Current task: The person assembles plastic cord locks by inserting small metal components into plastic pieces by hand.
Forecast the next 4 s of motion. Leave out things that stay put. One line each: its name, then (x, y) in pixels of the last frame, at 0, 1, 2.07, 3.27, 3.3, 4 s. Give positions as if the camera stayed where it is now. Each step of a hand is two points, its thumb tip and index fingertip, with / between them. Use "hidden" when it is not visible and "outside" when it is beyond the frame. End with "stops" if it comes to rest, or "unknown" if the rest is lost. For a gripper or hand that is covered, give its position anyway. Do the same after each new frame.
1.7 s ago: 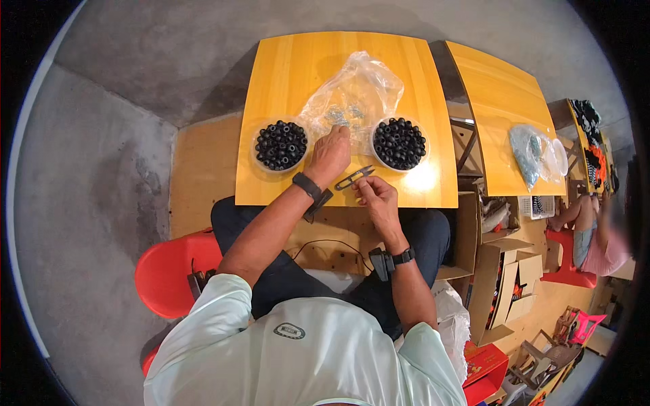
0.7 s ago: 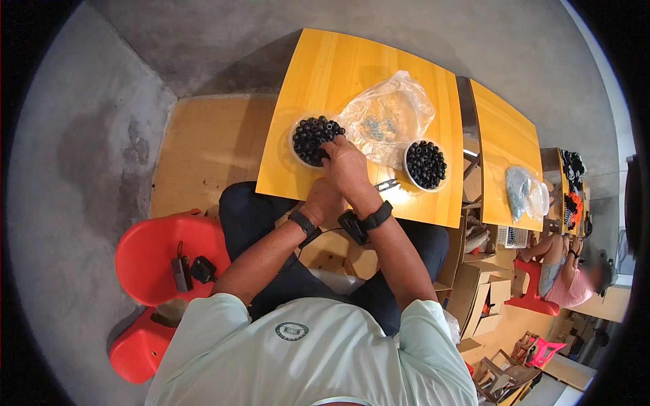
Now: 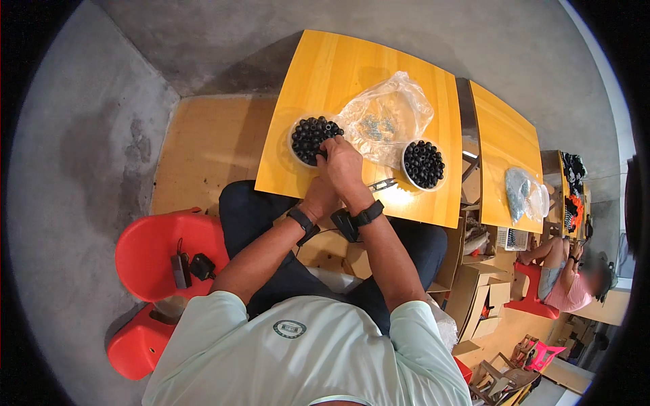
black round cord lock body: hidden (376, 186) (384, 198) (387, 202) (386, 202) (373, 205)
left hand: (347, 188)/(347, 181) (348, 184)/(346, 181) (349, 178)/(347, 176) (327, 152)/(332, 148) (327, 152)/(332, 147) (328, 158)/(333, 151)
right hand: (322, 158)/(327, 151) (387, 190)/(374, 180) (387, 201)/(385, 195) (392, 205)/(382, 199) (391, 205)/(381, 200) (379, 207)/(368, 201)

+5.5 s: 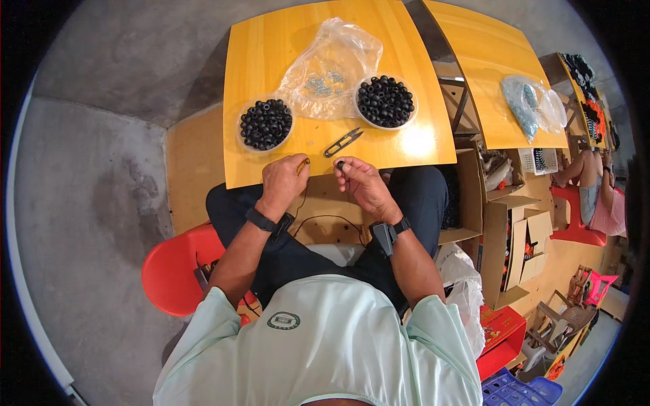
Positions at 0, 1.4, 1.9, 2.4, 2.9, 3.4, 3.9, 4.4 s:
small black cord lock plunger: (306, 161) hidden hidden hidden hidden hidden (315, 155) (329, 161)
left hand: (308, 165)/(304, 155) (328, 175)/(332, 169) (328, 175)/(334, 166) (332, 176)/(338, 167) (332, 182)/(338, 167) (328, 177)/(329, 163) (315, 161)/(314, 152) (326, 165)/(327, 160)
right hand: (346, 165)/(336, 163) (339, 173)/(331, 167) (340, 173)/(330, 166) (337, 174)/(329, 167) (343, 176)/(330, 175) (345, 172)/(335, 177) (353, 165)/(342, 171) (352, 163)/(341, 170)

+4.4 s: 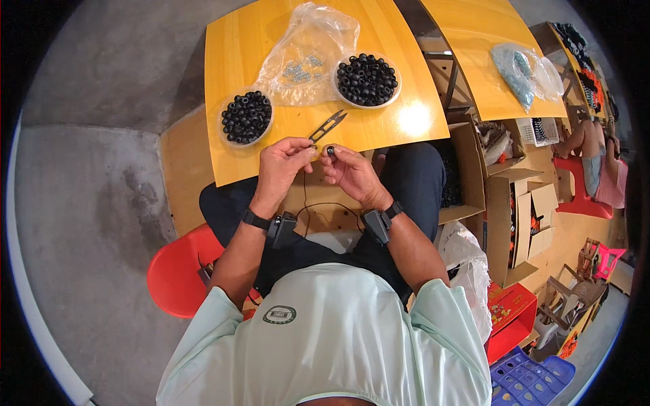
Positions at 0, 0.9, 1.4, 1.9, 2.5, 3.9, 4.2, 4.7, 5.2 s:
black round cord lock body: (331, 150) (324, 152) (323, 154) (321, 155) (321, 158) (314, 166) (318, 164) (322, 161) hidden
small black cord lock plunger: (314, 147) (317, 151) (319, 155) (317, 156) (317, 159) (309, 166) (314, 165) (318, 161) hidden
left hand: (311, 152)/(311, 146) (315, 156)/(315, 149) (315, 159)/(317, 152) (318, 161)/(318, 155) (318, 166)/(316, 159) (312, 175)/(315, 162) (314, 171)/(319, 158) stops
right hand: (338, 147)/(327, 156) (332, 151)/(322, 157) (329, 152)/(321, 159) (328, 153)/(320, 162) (327, 157)/(318, 164) (324, 163)/(307, 166) (328, 162)/(309, 163) (331, 158)/(311, 156) (320, 163)/(308, 158)

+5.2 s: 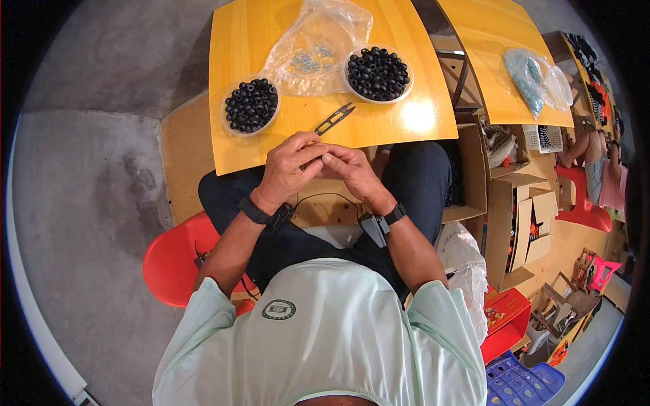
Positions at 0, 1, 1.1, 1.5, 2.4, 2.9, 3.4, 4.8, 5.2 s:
black round cord lock body: hidden hidden hidden hidden hidden (322, 151) (340, 144) hidden hidden
small black cord lock plunger: hidden hidden hidden hidden hidden (322, 151) (344, 146) hidden hidden
left hand: (318, 160)/(324, 148) (318, 162)/(324, 153) (319, 162)/(323, 151) (329, 149)/(328, 149) (324, 148)/(325, 155) (315, 140)/(323, 142) (305, 136)/(297, 136) (287, 137)/(286, 138) (267, 107)/(268, 99)
right hand: (326, 155)/(313, 150) (324, 158)/(313, 153) (324, 158)/(314, 153) (323, 157)/(314, 153) (314, 170)/(307, 167) (329, 154)/(314, 151) (348, 146)/(331, 137) (388, 142)/(379, 141) (330, 132)/(325, 136)

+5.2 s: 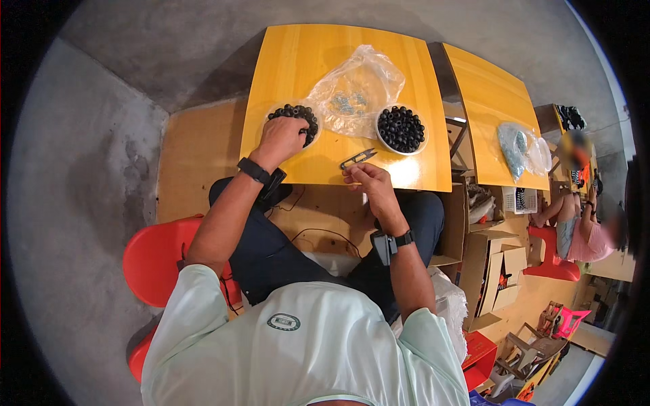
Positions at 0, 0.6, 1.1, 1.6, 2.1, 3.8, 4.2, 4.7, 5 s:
black round cord lock body: hidden hidden hidden hidden hidden (332, 149) (335, 150) (340, 146) (351, 141)
left hand: (303, 133)/(304, 126) (303, 133)/(302, 129) (305, 131)/(302, 125) (326, 155)/(327, 149) (318, 163)/(313, 160) (329, 154)/(330, 145) (333, 157)/(338, 147) (328, 122)/(330, 118) (325, 108)/(325, 109)
right hand: (354, 168)/(347, 171) (341, 147)/(335, 152) (340, 143)/(333, 150) (333, 149)/(327, 160) (340, 148)/(334, 157) (340, 148)/(333, 155) (343, 151)/(335, 155) (347, 146)/(341, 151) (356, 140)/(347, 145)

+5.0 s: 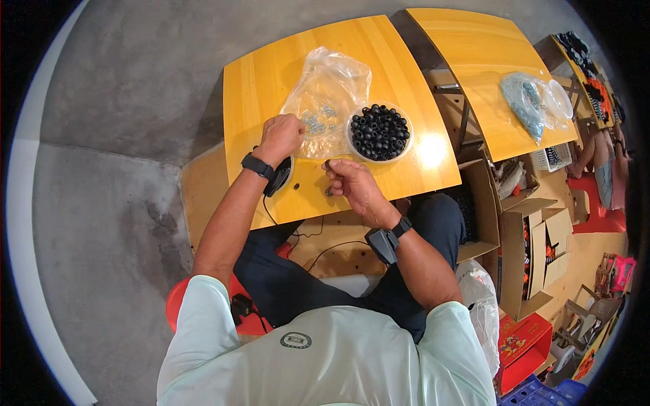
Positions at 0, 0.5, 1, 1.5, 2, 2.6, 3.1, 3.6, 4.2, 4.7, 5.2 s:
small black cord lock plunger: (296, 187) (296, 187) (296, 187) (296, 187) hidden hidden hidden (297, 184) (313, 175) (319, 175) (320, 174)
small metal spring: hidden hidden (303, 130) (319, 154) (328, 161) (325, 166) (331, 165) (335, 164) (324, 174) hidden hidden
left hand: (298, 133)/(299, 133) (295, 132)/(295, 130) (299, 132)/(300, 128) (313, 157)/(315, 151) (322, 167)/(325, 161) (327, 175)/(326, 162) (308, 181)/(307, 170) (298, 188)/(294, 183) (310, 180)/(312, 172) (314, 179)/(317, 171) (315, 179)/(319, 171)

